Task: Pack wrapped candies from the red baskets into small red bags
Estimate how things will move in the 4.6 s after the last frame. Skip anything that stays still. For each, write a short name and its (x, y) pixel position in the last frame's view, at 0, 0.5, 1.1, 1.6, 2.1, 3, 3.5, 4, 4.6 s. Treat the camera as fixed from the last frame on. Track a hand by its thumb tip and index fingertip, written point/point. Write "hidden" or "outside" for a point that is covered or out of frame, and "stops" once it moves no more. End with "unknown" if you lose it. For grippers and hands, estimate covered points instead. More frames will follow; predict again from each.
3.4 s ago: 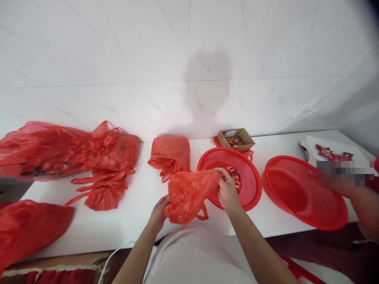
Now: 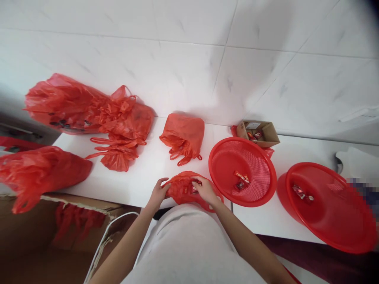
small red plastic bag: (188, 189) (191, 191) (196, 192) (197, 190) (186, 188) (189, 192) (184, 182) (185, 184) (188, 197)
handful of wrapped candies: (241, 181) (241, 181) (237, 183) (219, 175) (189, 186) (192, 191) hidden hidden hidden
left hand: (173, 183)/(170, 180) (171, 182)/(171, 185) (178, 181)/(180, 177) (178, 176)/(180, 174) (173, 176)/(176, 174) (172, 190)/(171, 188) (142, 169)/(141, 174) (155, 177)/(152, 181) (188, 211)/(193, 190)
right hand: (193, 182)/(189, 178) (205, 177)/(202, 172) (236, 183)/(235, 177) (215, 172)/(219, 168) (191, 187)/(188, 179) (212, 206)/(210, 198) (230, 178)/(229, 170) (226, 189)/(224, 184) (200, 197)/(196, 191)

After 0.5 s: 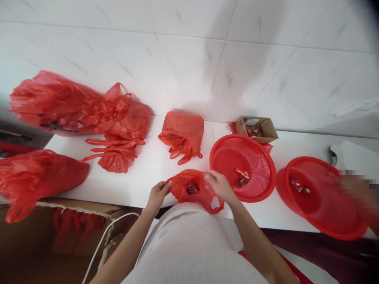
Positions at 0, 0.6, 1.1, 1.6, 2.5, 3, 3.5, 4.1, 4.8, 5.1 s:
small red plastic bag: (194, 190) (199, 191) (201, 190) (189, 188) (192, 191) (189, 183) (190, 185) (195, 198) (186, 190) (186, 186)
handful of wrapped candies: (242, 177) (238, 180) (222, 173) (192, 185) (195, 190) hidden hidden hidden hidden hidden
left hand: (173, 182)/(173, 185) (181, 182)/(182, 177) (180, 176)/(182, 173) (176, 177)/(178, 174) (175, 191)/(174, 188) (144, 171)/(143, 176) (158, 179)/(156, 183) (195, 212)/(198, 190) (191, 181)/(195, 189) (187, 195)/(194, 199)
right hand: (207, 175)/(204, 171) (237, 180)/(236, 174) (218, 170)/(221, 166) (194, 186)/(191, 179) (216, 204)/(213, 196) (235, 176)/(234, 169) (233, 189)/(230, 183) (208, 198)/(203, 192) (199, 192)/(196, 189) (196, 178)/(188, 175)

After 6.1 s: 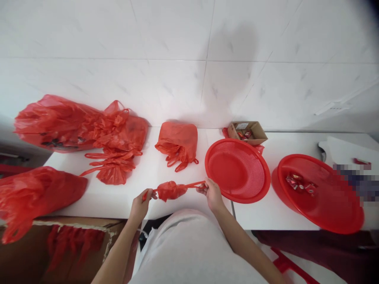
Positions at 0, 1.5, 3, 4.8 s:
small red plastic bag: (171, 191) (177, 191) (110, 193) (112, 190)
left hand: (151, 190)/(155, 196) (160, 182)/(162, 187) (107, 191)/(112, 187) (108, 190)/(113, 185)
right hand: (205, 177)/(205, 187) (190, 191)/(193, 194) (193, 198)/(195, 202) (185, 195)/(186, 199)

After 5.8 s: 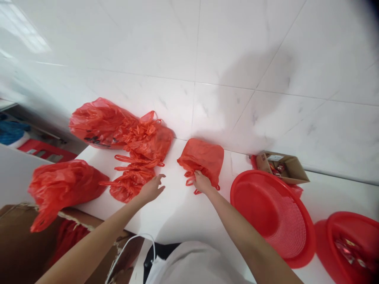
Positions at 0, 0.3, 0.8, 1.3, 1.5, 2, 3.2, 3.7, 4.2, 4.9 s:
red plastic basket: (351, 249) (351, 249) (351, 249) (351, 249) (351, 249) (351, 249) (351, 249) (351, 249) (351, 249) outside
small red plastic bag: hidden hidden (190, 175) (178, 186) (177, 193) (189, 192) (203, 221) (206, 216) (192, 202) (206, 231)
left hand: (162, 186)/(164, 177) (187, 188)/(185, 179) (189, 180)/(187, 177) (176, 202)/(176, 200) (166, 206)/(167, 203) (187, 210)/(188, 198) (188, 216)/(187, 214) (186, 206)/(184, 206) (158, 194)/(154, 191) (198, 204)/(193, 198)

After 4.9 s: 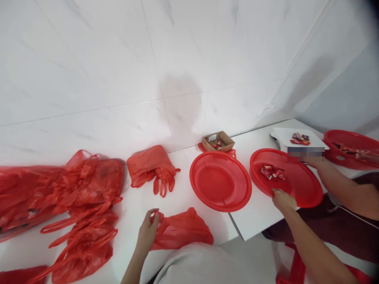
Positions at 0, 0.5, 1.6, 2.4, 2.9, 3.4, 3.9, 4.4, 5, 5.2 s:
red plastic basket: (285, 177) (265, 165) (164, 198) (232, 189) (240, 189) stops
small red plastic bag: (181, 230) (195, 228) (156, 244) (178, 234) (182, 212) (184, 214) (184, 215) stops
handful of wrapped candies: hidden hidden hidden (227, 184) (232, 184) (234, 178) (196, 196) (192, 207) (186, 213) (186, 213)
left hand: (160, 212)/(158, 211) (177, 209)/(177, 207) (136, 222)/(136, 217) (159, 220)/(155, 227) (160, 210)/(162, 213) (163, 220)/(164, 219) (166, 217)/(168, 214) (168, 216)/(167, 214) (166, 224)/(161, 224) (166, 224)/(160, 224)
right hand: (274, 191)/(271, 189) (259, 193)/(252, 185) (186, 234)/(175, 230) (233, 219)/(228, 216) (229, 187)/(234, 179) (231, 180)/(232, 179) (190, 199)/(192, 200) (191, 209)/(190, 200) (232, 180)/(234, 174) (232, 181)/(231, 178)

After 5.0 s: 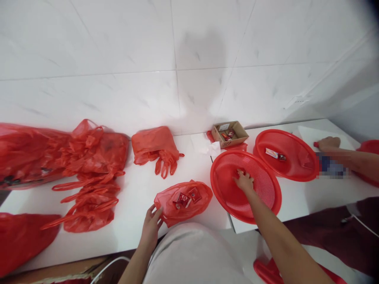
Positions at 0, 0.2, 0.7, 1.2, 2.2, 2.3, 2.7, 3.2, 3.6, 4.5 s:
small red plastic bag: (184, 201) (183, 202) (181, 202) (180, 202) (158, 209) (157, 207) (169, 199) (172, 203) (175, 212) (170, 222)
few wrapped candies: (242, 177) (238, 176) (198, 191) (192, 200) hidden hidden hidden hidden hidden hidden
left hand: (162, 206)/(157, 204) (162, 206)/(157, 204) (163, 210)/(163, 212) (159, 213)/(163, 213) (135, 217)/(135, 206) (131, 218)/(130, 207) (137, 206)/(139, 194) (138, 214)/(138, 209) (141, 215)/(139, 221) (172, 204)/(179, 212)
right hand: (235, 175)/(239, 169) (235, 176)/(235, 172) (202, 189)/(199, 185) (200, 190)/(195, 186) (185, 197)/(182, 198) (185, 197)/(181, 198) (208, 185)/(202, 184) (215, 185)/(209, 188) (217, 189)/(211, 192) (185, 213)/(184, 216)

